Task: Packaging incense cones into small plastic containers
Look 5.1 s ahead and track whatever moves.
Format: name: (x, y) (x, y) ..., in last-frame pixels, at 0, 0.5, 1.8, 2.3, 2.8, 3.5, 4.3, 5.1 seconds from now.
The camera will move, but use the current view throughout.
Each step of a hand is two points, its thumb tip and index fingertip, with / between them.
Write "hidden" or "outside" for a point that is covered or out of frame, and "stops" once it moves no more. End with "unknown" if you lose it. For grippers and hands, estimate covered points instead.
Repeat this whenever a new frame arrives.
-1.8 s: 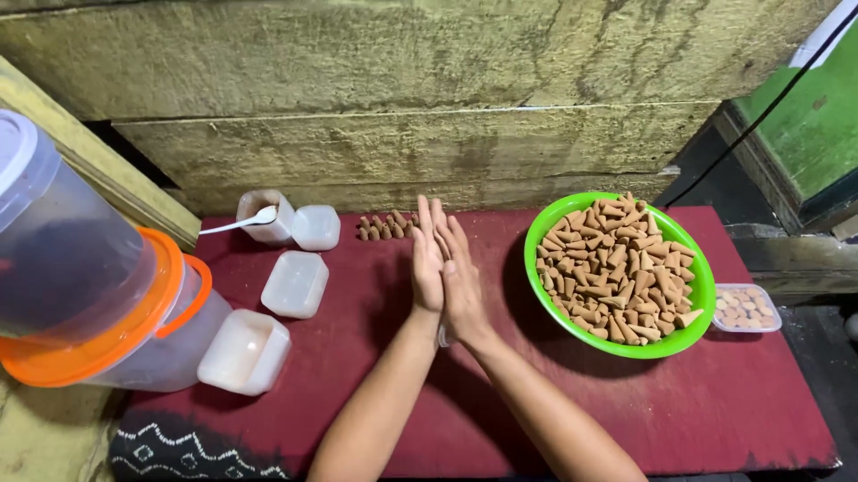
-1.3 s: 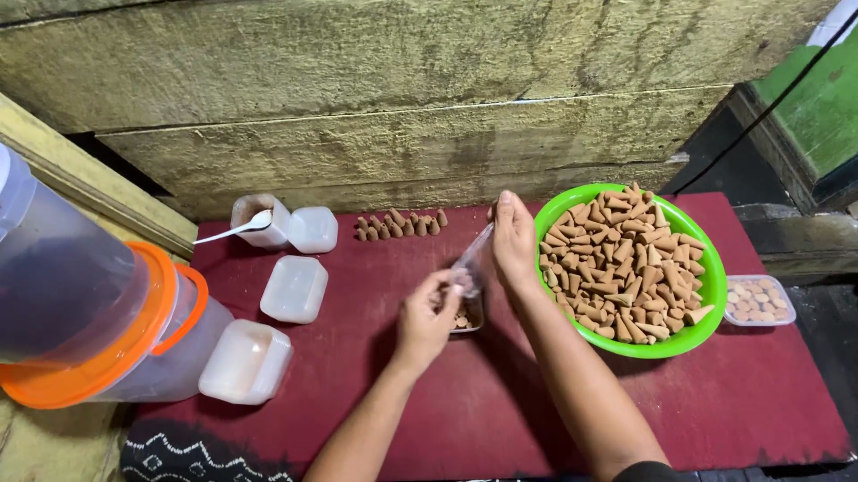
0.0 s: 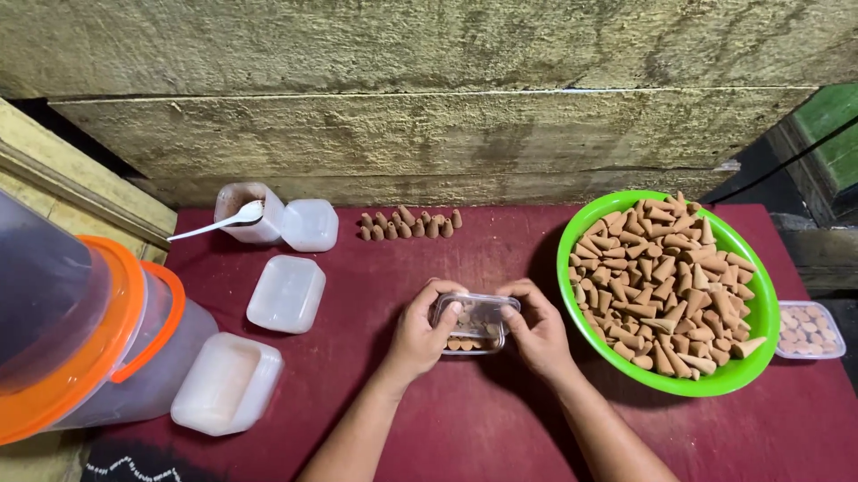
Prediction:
clear plastic container lid: (476, 316) (482, 325) (480, 298) (483, 334) (483, 337) (485, 352) (479, 307) (477, 308)
left hand: (457, 304)/(465, 293) (473, 312)/(475, 311) (446, 296)/(443, 268) (471, 315)/(471, 288) (465, 314)/(472, 313) (467, 314)/(472, 323) (444, 298)/(452, 275) (443, 298)/(451, 303)
right hand: (503, 306)/(499, 293) (500, 312)/(495, 313) (480, 332)/(480, 325) (498, 307)/(494, 298) (496, 308)/(493, 311) (495, 315)/(494, 322) (516, 295)/(513, 291) (507, 288)/(496, 280)

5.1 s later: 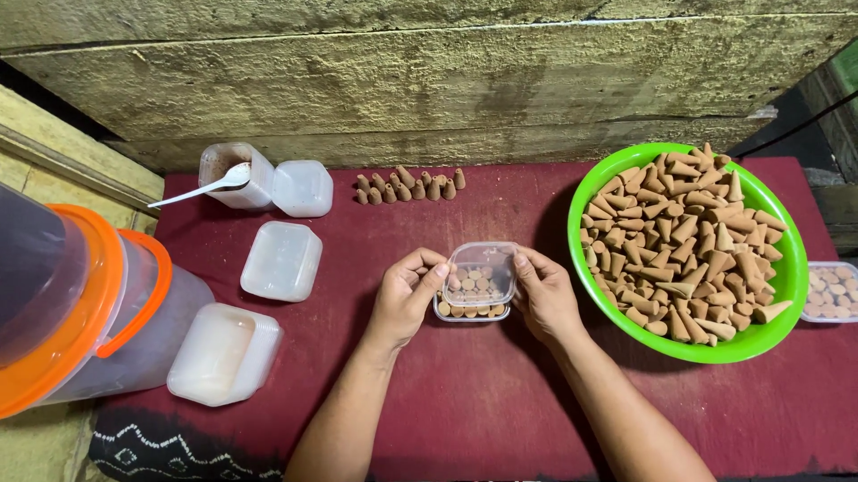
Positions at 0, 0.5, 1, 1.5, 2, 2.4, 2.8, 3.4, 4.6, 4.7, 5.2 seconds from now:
clear plastic container lid: (481, 273) (463, 261) (466, 271) (470, 260) (480, 258) (476, 258) (474, 261) (470, 264) (467, 281) (466, 276) (470, 271)
left hand: (444, 264)/(454, 268) (437, 253)/(438, 242) (440, 256)/(450, 265) (439, 259)/(439, 235) (448, 267)/(453, 275) (431, 258)/(435, 256) (430, 252)/(439, 265) (424, 253)/(427, 256) (424, 254)/(431, 260) (424, 254)/(429, 258) (434, 268)/(440, 256)
right hand: (514, 252)/(502, 243) (503, 267)/(504, 255) (510, 270)/(501, 268) (498, 281)/(498, 257) (519, 259)/(513, 253) (514, 265)/(512, 254) (511, 265)/(506, 253) (508, 265)/(506, 254) (506, 268)/(494, 273) (507, 264)/(493, 266) (516, 260)/(507, 262)

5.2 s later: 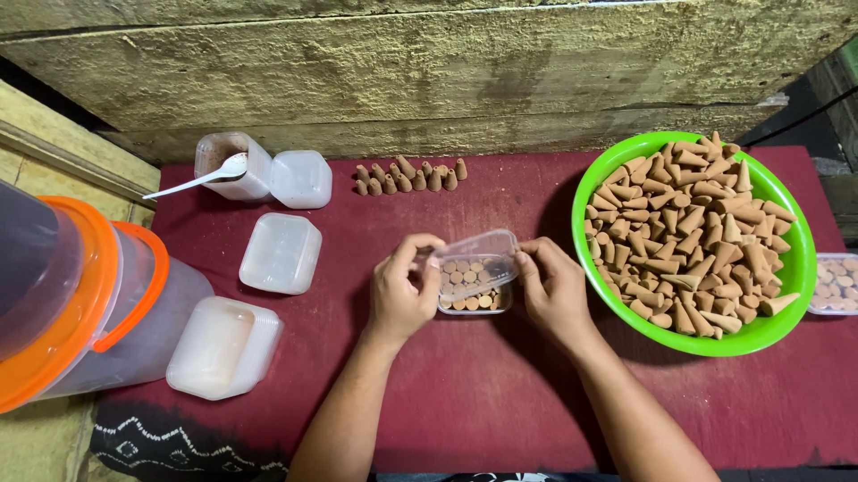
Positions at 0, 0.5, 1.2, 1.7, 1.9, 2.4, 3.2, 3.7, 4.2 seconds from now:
clear plastic container lid: (473, 264) (467, 285) (478, 267) (472, 250) (475, 245) (476, 263) (470, 285) stops
left hand: (437, 260)/(443, 248) (457, 258)/(460, 269) (447, 254)/(457, 263) (438, 249)/(445, 251) (443, 250)/(448, 247) (440, 255)/(444, 230) (444, 270)/(448, 253) (441, 270)/(446, 263) (442, 271)/(458, 253)
right hand: (520, 252)/(511, 254) (507, 263)/(497, 268) (512, 259)/(502, 271) (519, 261)/(508, 254) (516, 264)/(516, 230) (512, 286)/(497, 274) (480, 328)/(478, 256) (483, 326)/(477, 253) (484, 323)/(480, 249)

